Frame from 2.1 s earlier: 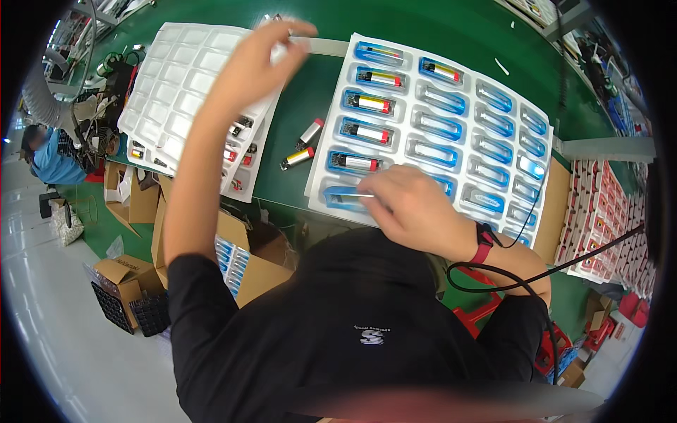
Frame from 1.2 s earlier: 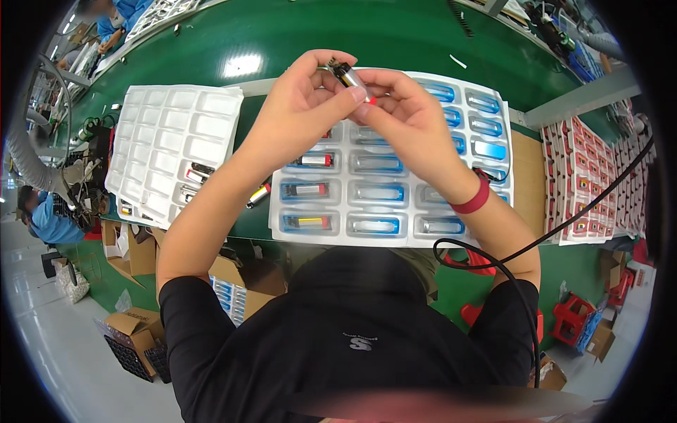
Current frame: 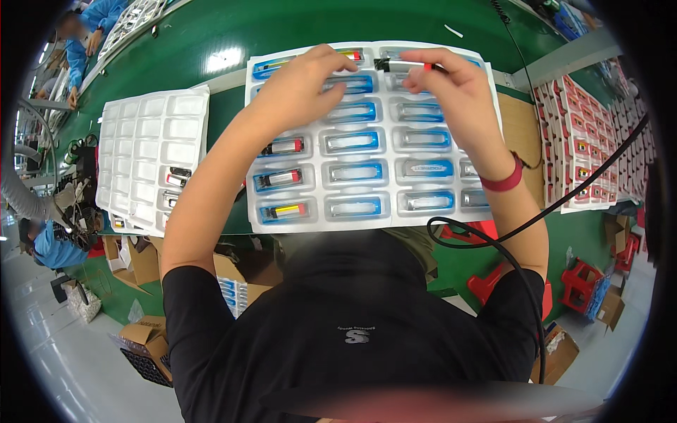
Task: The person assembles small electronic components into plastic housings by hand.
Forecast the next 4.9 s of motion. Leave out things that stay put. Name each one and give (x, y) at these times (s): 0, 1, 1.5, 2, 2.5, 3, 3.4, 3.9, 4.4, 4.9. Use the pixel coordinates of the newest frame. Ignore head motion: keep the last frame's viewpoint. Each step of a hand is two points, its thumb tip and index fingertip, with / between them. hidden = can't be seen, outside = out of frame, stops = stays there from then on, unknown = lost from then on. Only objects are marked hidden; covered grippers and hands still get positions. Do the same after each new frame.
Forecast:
red-tipped battery module: (405, 67) (347, 77) (354, 80) (351, 81) (349, 81) (347, 81) (343, 82) (340, 82) stops
blue plastic housing: (351, 84) (334, 82) (344, 80) (361, 101) (315, 112) (344, 83) (342, 82) (340, 82) stops
red-tipped battery module: (238, 164) (238, 164) (238, 164) (238, 164) (238, 164) (238, 164) (231, 144) (316, 113) (347, 92) (341, 109)
left hand: (341, 91)/(349, 69) (346, 98)/(352, 54) (348, 92)/(359, 62) (345, 120)/(353, 85) (309, 127)/(315, 94) (234, 146)/(232, 130) (234, 155)/(233, 133) (321, 112)/(312, 65) (329, 122)/(320, 72) (330, 127)/(332, 92)
right hand: (416, 74)/(401, 60) (375, 74)/(372, 60) (379, 76)/(381, 59) (381, 104)/(373, 78) (343, 118)/(333, 86) (363, 72)/(365, 62) (361, 68)/(361, 54) (325, 130)/(301, 83) (356, 100)/(339, 61) (358, 119)/(349, 93)

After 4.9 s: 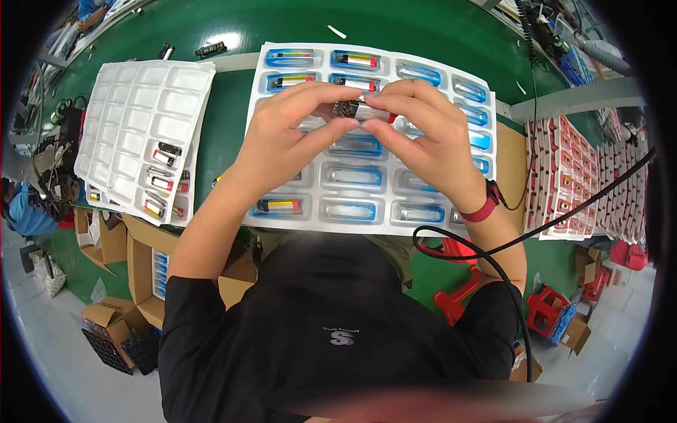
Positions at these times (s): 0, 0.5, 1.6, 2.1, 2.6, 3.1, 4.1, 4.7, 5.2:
red-tipped battery module: (363, 111) (364, 130) (342, 116) (222, 126) hidden hidden hidden (235, 140) (235, 140)
red-tipped battery module: (210, 49) (210, 49) (210, 49) (253, 40) (292, 10) (373, 55) (391, 77) (375, 80) (376, 79)
blue plastic housing: (359, 116) (359, 116) (359, 116) (359, 116) (359, 116) (359, 116) (347, 76) (364, 83) (368, 81)
left hand: (344, 127)/(354, 92) (343, 144)/(355, 113) (319, 122)/(333, 103) (225, 133)/(219, 132) (247, 104)/(241, 76) (343, 50)/(349, 21) (341, 86)/(343, 59) (364, 102)/(378, 63) (365, 98)/(377, 65)
right hand: (375, 124)/(373, 97) (376, 145)/(373, 123) (378, 144)/(375, 117) (261, 40)/(254, 35) (293, 2)/outside (384, 44)/(361, 33) (415, 87)/(409, 70) (403, 84)/(401, 72) (393, 85)/(398, 60)

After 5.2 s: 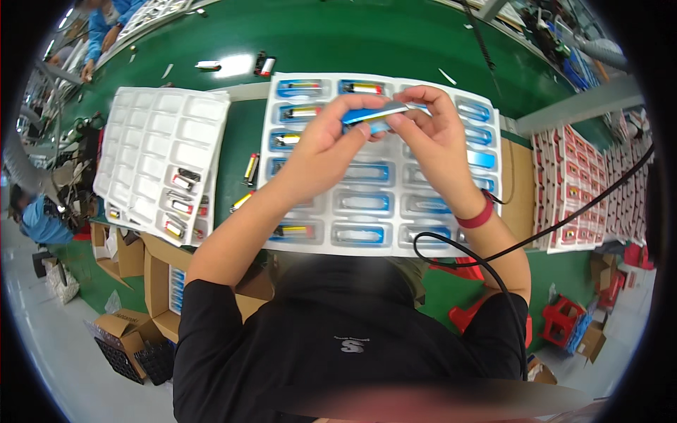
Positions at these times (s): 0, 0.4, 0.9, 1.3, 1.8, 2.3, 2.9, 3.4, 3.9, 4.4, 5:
red-tipped battery module: (379, 113) hidden hidden hidden (358, 142) (364, 141) (364, 141) (364, 141) (364, 141) hidden hidden
blue plastic housing: (372, 113) (368, 123) (370, 115) (366, 125) (358, 142) (363, 141) (363, 141) (363, 141) (363, 141) hidden hidden
pair of battery modules: (264, 65) (264, 65) (264, 65) (264, 65) (303, 64) (187, 152) (197, 148) stops
red-tipped battery module: (208, 66) (208, 66) (208, 66) (208, 66) (208, 66) (208, 66) (258, 57) (369, 114) (387, 129) (391, 140) (413, 133)
blue plastic housing: (366, 172) (366, 172) (366, 172) (366, 172) (366, 172) (366, 172) (366, 172) (366, 172) (366, 172) (366, 172) (369, 150)
left hand: (370, 130)/(380, 97) (346, 134)/(366, 109) (352, 122)/(367, 97) (347, 135)/(364, 113) (309, 59)/(299, 50) (186, 150)/(192, 150) (255, 60)/(259, 50) (360, 110)/(366, 126) (368, 141)/(375, 118) (365, 144)/(374, 127) (357, 167)/(370, 143)
right hand: (397, 115)/(401, 90) (393, 132)/(391, 110) (390, 129)/(389, 107) (397, 127)/(384, 105) (380, 140)/(382, 136) (393, 144)/(389, 134) (402, 154)/(399, 144) (383, 115)/(377, 96) (409, 129)/(401, 120) (410, 140)/(401, 130) (441, 138)/(429, 122)

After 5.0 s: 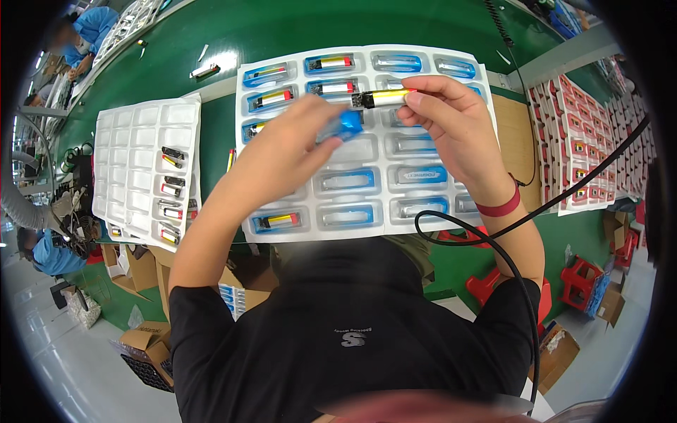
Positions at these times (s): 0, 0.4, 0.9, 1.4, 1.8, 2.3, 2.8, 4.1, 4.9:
red-tipped battery module: (384, 98) (348, 104) (348, 104) (350, 101) (348, 98) hidden hidden (348, 145) (348, 145)
blue plastic housing: (342, 126) (329, 109) (341, 107) (344, 105) (340, 94) (347, 107) (358, 125) (347, 146) (347, 146)
red-tipped battery module: (205, 71) (205, 71) (205, 71) (205, 71) (205, 71) (205, 71) (205, 71) (318, 49) (401, 122)
left hand: (331, 145)/(341, 118) (335, 125)/(338, 86) (347, 125)/(351, 84) (348, 123)/(351, 83) (343, 113)/(348, 81) (326, 126)/(339, 98) (323, 134)/(344, 109) (305, 45)/(318, 54) (349, 183)/(359, 159)
right hand: (416, 99)/(401, 84) (379, 102)/(372, 84) (377, 100)/(374, 86) (378, 96)/(375, 82) (369, 102)/(370, 81) (371, 116)/(369, 90) (379, 137)/(360, 108) (381, 103)/(378, 58) (422, 116)/(412, 104)

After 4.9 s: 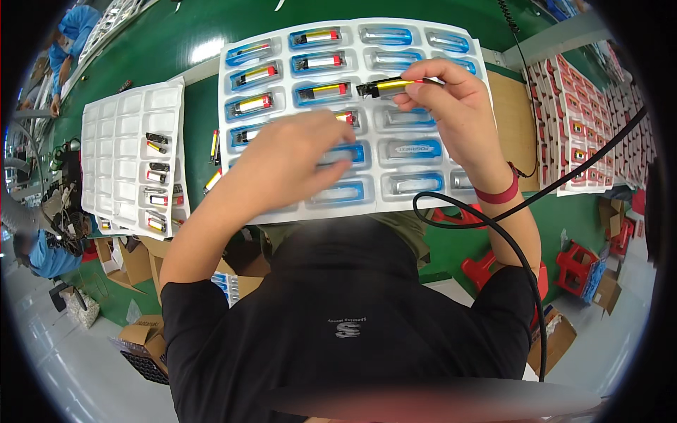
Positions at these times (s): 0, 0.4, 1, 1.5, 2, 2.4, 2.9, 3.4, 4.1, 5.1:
red-tipped battery module: (216, 146) (216, 146) (216, 146) (216, 146) (220, 147) (223, 148) (218, 143) (282, 117) (321, 85) (311, 85)
red-tipped battery module: (389, 87) (380, 86) (328, 85) (325, 132) (323, 163) (326, 159) (334, 157) stops
blue plastic housing: (343, 154) (313, 108) (324, 86) (333, 129) (326, 163) (327, 159) (333, 157) stops
left hand: (336, 158)/(346, 132) (309, 134)/(325, 101) (332, 105)/(340, 67) (313, 147)/(324, 112) (231, 142)/(227, 117) (219, 146)/(218, 127) (215, 154)/(210, 125) (257, 124)/(256, 79) (321, 99)/(321, 73) (318, 96)/(314, 69)
right hand: (413, 85)/(402, 74) (412, 88)/(399, 72) (360, 90)/(359, 72) (364, 128)/(348, 106) (355, 151)/(347, 139) (352, 150)/(354, 144) (347, 135)/(342, 123) (293, 126)/(273, 105) (343, 105)/(332, 87) (340, 101)/(328, 85)

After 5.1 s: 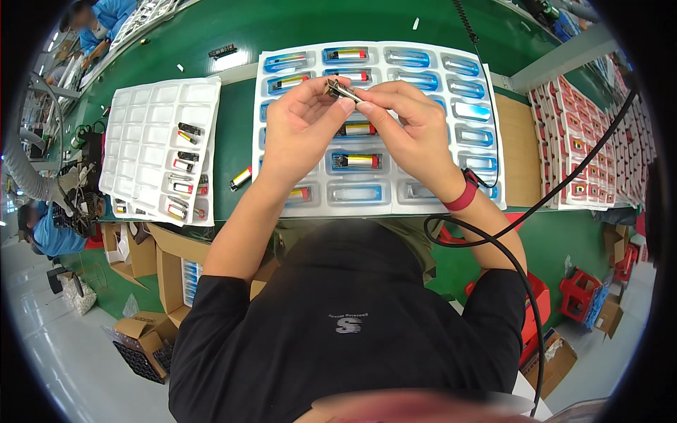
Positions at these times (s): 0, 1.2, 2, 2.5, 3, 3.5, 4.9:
red-tipped battery module: (345, 92) (346, 101) (349, 102) (351, 105) (342, 113) (343, 112) (402, 116)
blue plastic housing: (357, 194) (357, 194) (357, 194) (357, 194) (357, 194) (357, 194) (327, 120)
left hand: (350, 102)/(348, 80) (347, 117)/(347, 91) (337, 107)/(338, 84) (337, 119)/(340, 87) (340, 128)/(351, 93) (341, 130)/(346, 86) (329, 140)/(338, 101)
right hand: (367, 109)/(359, 94) (365, 119)/(367, 105) (366, 109)/(362, 98) (367, 120)/(365, 98) (366, 127)/(363, 108) (368, 127)/(361, 107) (428, 117)/(413, 103)

